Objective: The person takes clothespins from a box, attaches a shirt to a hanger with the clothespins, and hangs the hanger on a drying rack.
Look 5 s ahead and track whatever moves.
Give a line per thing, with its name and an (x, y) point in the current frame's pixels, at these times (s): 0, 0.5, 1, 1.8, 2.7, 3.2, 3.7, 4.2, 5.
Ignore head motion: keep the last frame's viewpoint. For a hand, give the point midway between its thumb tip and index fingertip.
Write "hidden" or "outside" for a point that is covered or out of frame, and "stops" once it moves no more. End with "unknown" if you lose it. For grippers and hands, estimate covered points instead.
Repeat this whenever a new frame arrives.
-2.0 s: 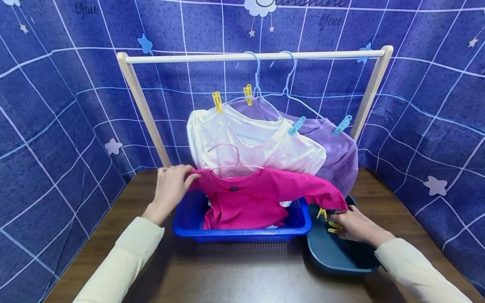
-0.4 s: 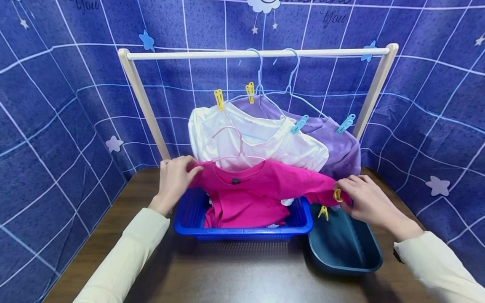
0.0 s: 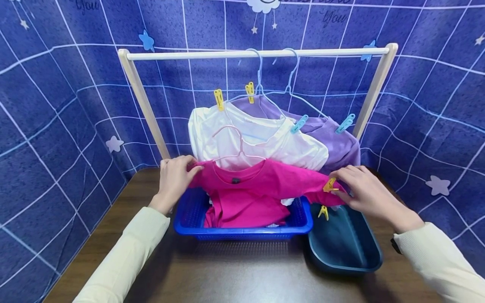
yellow clothespin: (330, 185) (315, 172) (303, 164) (297, 164) stops
right hand: (327, 186) (314, 173) (305, 163) (298, 162) (293, 162) (293, 161) (310, 166) (326, 177) (331, 207)

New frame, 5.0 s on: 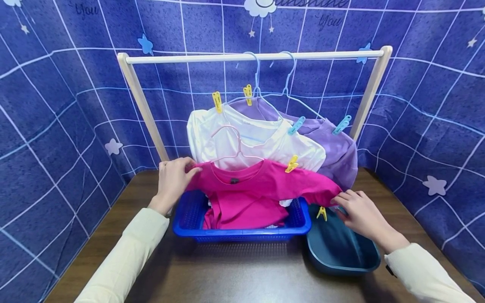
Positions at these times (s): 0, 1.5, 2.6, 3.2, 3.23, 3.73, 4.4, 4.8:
yellow clothespin: (322, 213) (321, 213) (321, 217) (324, 225) (324, 226) (326, 228) (325, 227) (321, 220)
right hand: (329, 207) (320, 215) (320, 217) (320, 224) (319, 225) (319, 230) (317, 227) (313, 218)

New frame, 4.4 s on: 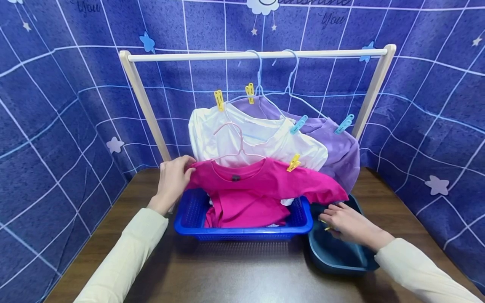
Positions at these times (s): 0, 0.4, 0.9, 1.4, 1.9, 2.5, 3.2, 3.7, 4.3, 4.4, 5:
magenta T-shirt: (250, 189) (250, 189) (250, 188) (250, 188) (248, 189) (244, 196) (241, 196) (233, 196) (230, 197) stops
yellow clothespin: (327, 226) (323, 220) (310, 208) (283, 194) (258, 186) (233, 174) (208, 163) (199, 157) stops
right hand: (319, 226) (315, 218) (299, 205) (274, 196) (249, 186) (226, 174) (205, 161) (196, 158) (195, 156) (194, 156) (195, 160)

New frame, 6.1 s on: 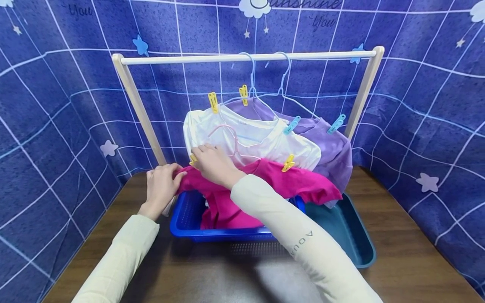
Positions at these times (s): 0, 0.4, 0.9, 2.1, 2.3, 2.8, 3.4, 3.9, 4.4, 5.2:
magenta T-shirt: (229, 199) (237, 197) (240, 198) (244, 190) (243, 190) (243, 189) (240, 182) (235, 171) (235, 160) (230, 157)
pink wire hanger: (236, 151) (236, 150) (236, 149) (236, 151) (237, 151) (236, 152) (230, 134) (223, 109) (224, 88) (220, 82)
yellow clothespin: (288, 162) (288, 163) (288, 163) (288, 163) (288, 162) (288, 164) (287, 153) (283, 130) (283, 111) (276, 103)
yellow clothespin: (193, 160) (195, 162) (195, 162) (195, 162) (195, 162) (195, 163) (188, 150) (178, 124) (176, 105) (173, 99)
left hand: (178, 171) (179, 171) (178, 171) (179, 172) (179, 172) (178, 172) (170, 159) (161, 137) (157, 118) (153, 113)
right hand: (189, 160) (197, 162) (214, 169) (293, 165) (299, 169) (308, 174) (309, 166) (306, 148) (308, 130) (301, 122)

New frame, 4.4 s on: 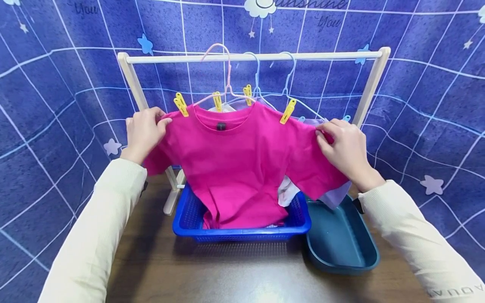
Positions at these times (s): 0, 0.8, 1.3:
yellow clothespin: (288, 111) (281, 103) (279, 110)
right hand: (313, 131) (306, 123) (302, 128)

